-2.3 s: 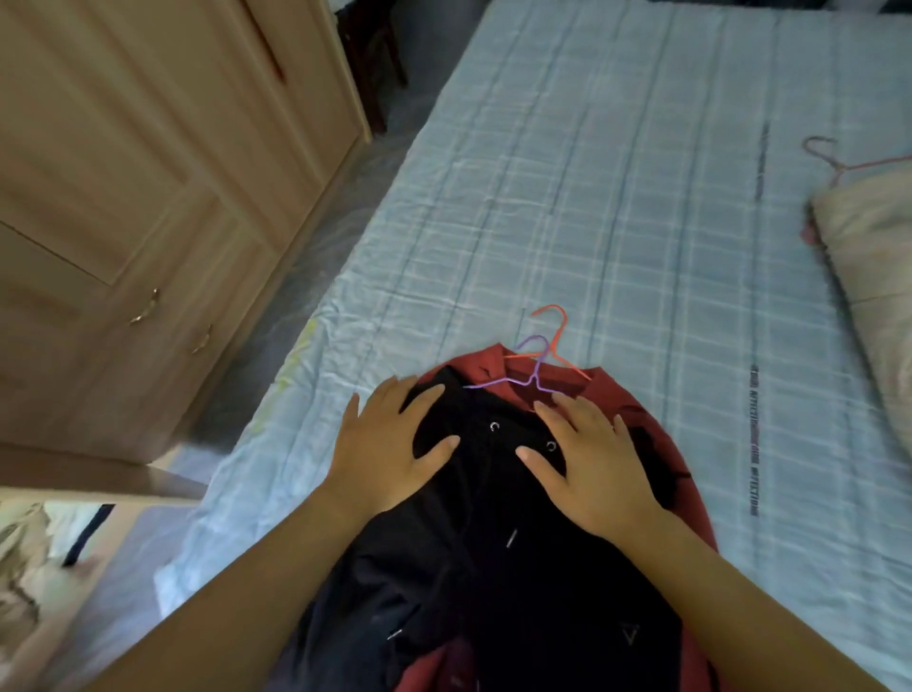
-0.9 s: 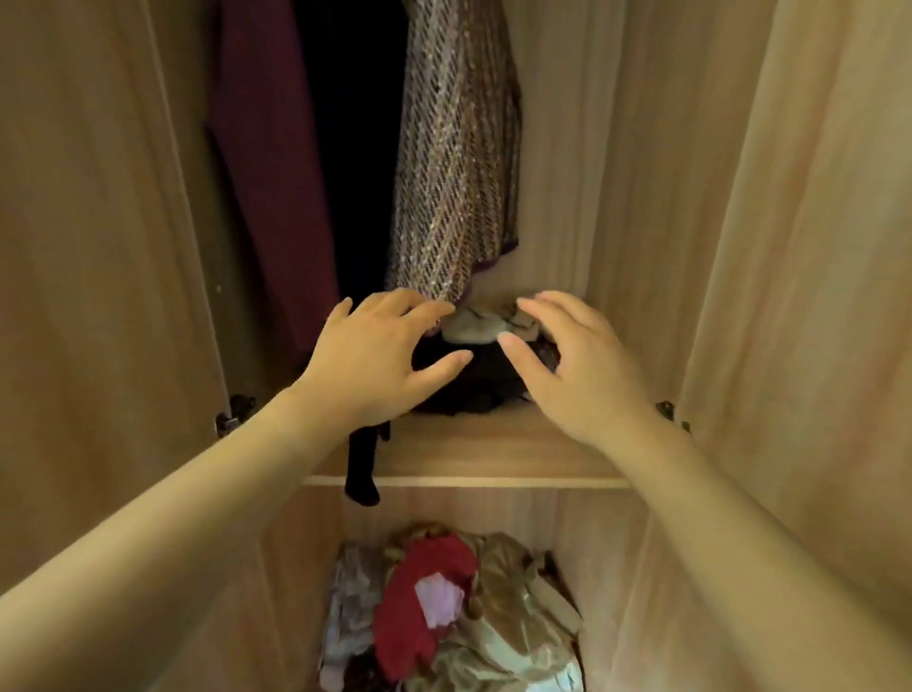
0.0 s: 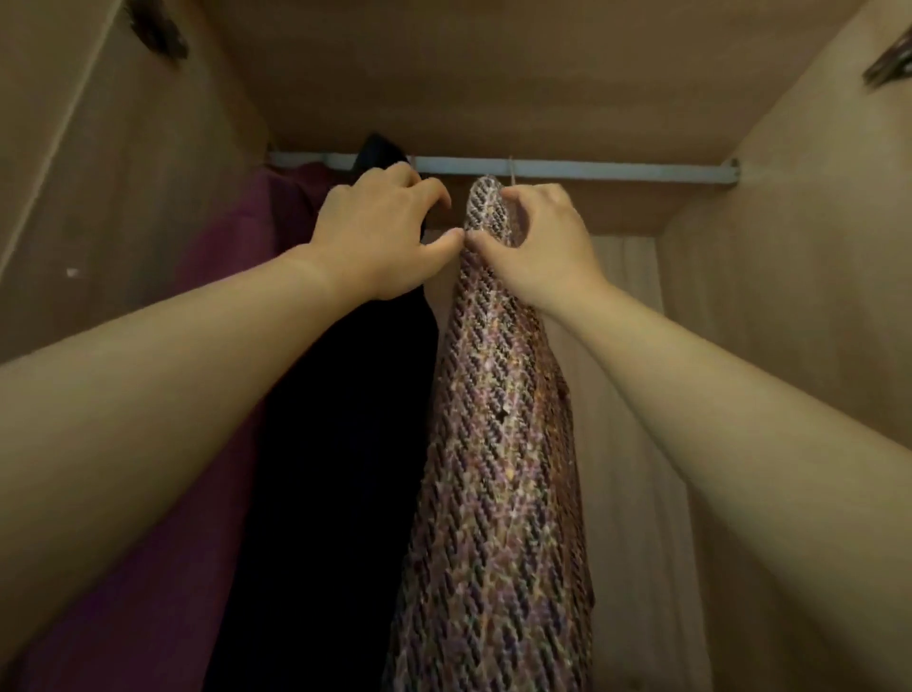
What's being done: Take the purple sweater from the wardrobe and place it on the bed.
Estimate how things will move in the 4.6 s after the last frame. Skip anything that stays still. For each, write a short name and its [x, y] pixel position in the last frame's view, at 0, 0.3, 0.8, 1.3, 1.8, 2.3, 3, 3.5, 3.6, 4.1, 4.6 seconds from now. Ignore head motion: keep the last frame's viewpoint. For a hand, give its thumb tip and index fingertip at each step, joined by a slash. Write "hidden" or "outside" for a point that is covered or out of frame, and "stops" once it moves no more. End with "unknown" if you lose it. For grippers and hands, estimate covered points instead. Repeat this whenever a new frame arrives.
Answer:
purple-trimmed tweed sweater on a hanger: [496, 471] [537, 424] [549, 365] [541, 352] [534, 349] [530, 321] [635, 468] [782, 552] [812, 576] hidden hidden
black pants on an orange hanger: [335, 485] [335, 485] [364, 397] [376, 375] [384, 370] [390, 349] [412, 363] stops
left hand: [464, 227]/[445, 196] [454, 165]/[437, 134] [418, 162]/[407, 136] [417, 184]/[404, 170] [423, 204]/[422, 184] [417, 216]/[417, 195] [526, 316]/[524, 267] [638, 337]/[632, 306] [652, 330]/[647, 307] [812, 538]/[778, 474] unknown
right hand: [468, 228]/[499, 187] [529, 257]/[550, 194] [550, 198]/[559, 172] [547, 227]/[571, 219] [545, 235]/[561, 231] [575, 179]/[575, 179] [728, 318]/[716, 308] outside outside unknown

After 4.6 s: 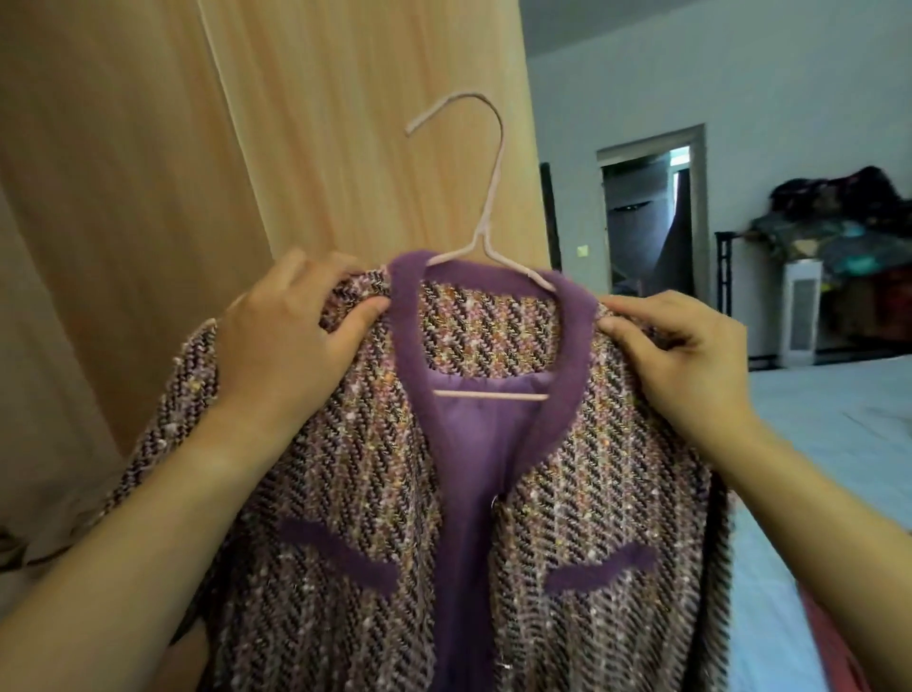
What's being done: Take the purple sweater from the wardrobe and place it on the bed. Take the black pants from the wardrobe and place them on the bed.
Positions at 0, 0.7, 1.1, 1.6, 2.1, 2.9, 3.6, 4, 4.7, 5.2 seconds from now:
purple-trimmed tweed sweater on a hanger: [470, 521] outside outside outside outside outside outside hidden hidden hidden
left hand: [389, 295]/[362, 268] outside outside outside [891, 479]/[867, 482] outside/[891, 516] [907, 687]/[817, 687] outside outside unknown
right hand: [602, 317]/[598, 293] outside outside outside outside outside [891, 651]/[838, 640] outside outside unknown

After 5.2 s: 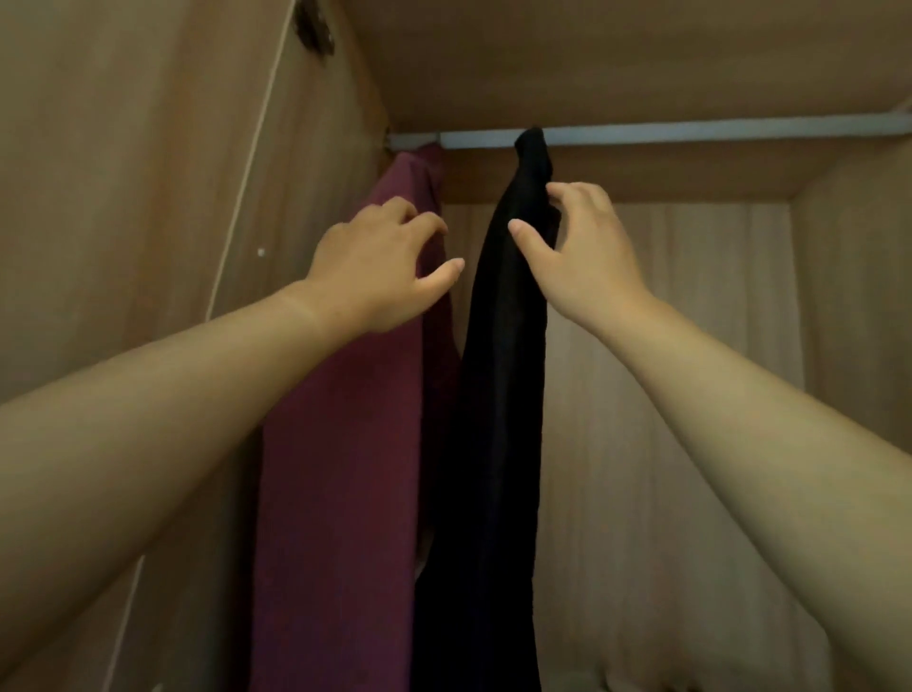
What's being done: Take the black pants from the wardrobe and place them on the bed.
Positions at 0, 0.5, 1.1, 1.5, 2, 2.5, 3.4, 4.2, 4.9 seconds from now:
black pants on an orange hanger: [492, 442] [536, 371] [572, 319] [580, 317] [577, 308] [580, 297] [619, 302] [686, 385] [804, 624]
left hand: [461, 260]/[442, 223] [446, 192]/[430, 167] [462, 183]/[455, 162] [468, 184]/[464, 171] [457, 196]/[457, 186] [458, 199]/[461, 187] [469, 213]/[472, 190] [514, 273]/[510, 249] [686, 388]/[676, 373]
right hand: [514, 213]/[549, 173] [545, 214]/[586, 153] [567, 179]/[589, 151] [564, 178]/[585, 165] [570, 184]/[590, 171] [577, 169]/[576, 156] [663, 136]/[656, 124] [791, 207]/[784, 184] outside

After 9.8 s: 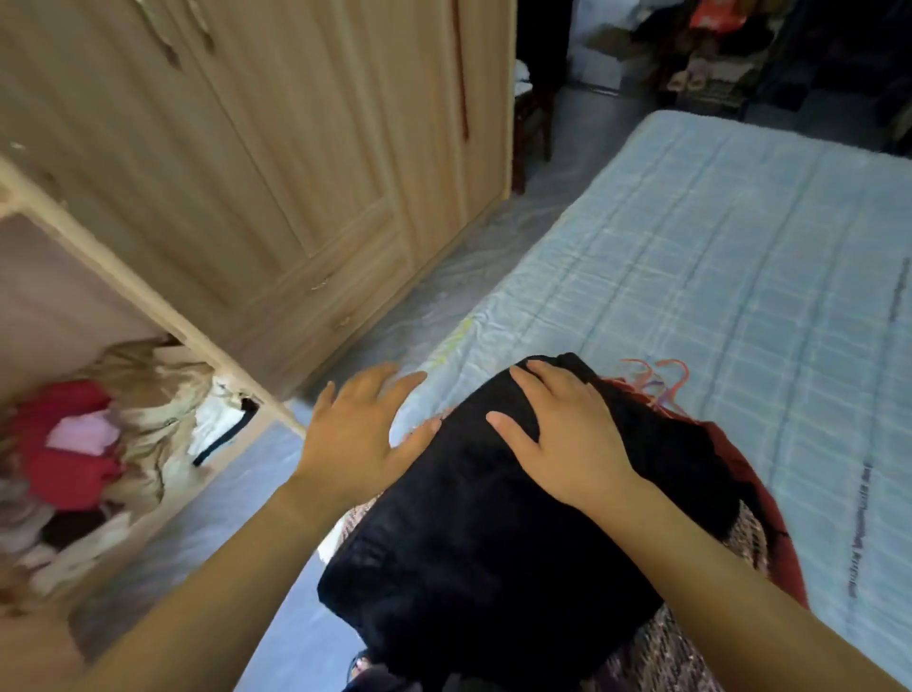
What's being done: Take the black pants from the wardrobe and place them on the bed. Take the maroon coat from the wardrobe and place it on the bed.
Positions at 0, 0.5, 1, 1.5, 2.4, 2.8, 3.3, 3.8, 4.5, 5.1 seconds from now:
left hand: [436, 419]/[423, 381] outside outside unknown
right hand: [494, 411]/[512, 368] outside outside unknown

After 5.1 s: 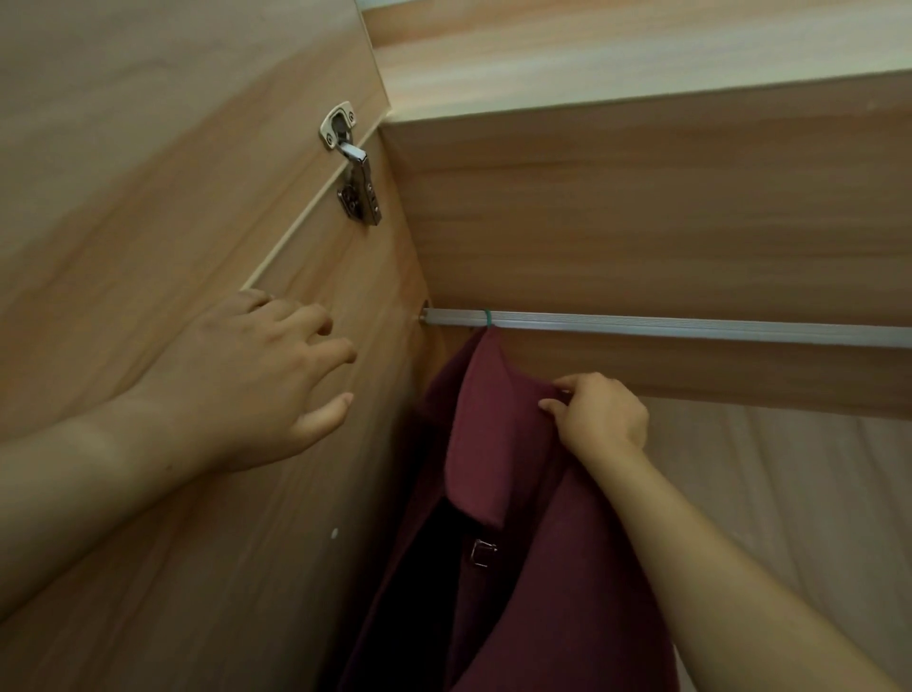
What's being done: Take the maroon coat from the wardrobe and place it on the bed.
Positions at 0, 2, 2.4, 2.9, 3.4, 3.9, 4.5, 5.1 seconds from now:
maroon coat on a teal hanger: [513, 556] outside hidden hidden hidden hidden hidden hidden
left hand: [349, 395]/[327, 368] [474, 607]/[450, 538] outside/[611, 510] unknown
right hand: [548, 390]/[557, 375] outside unknown

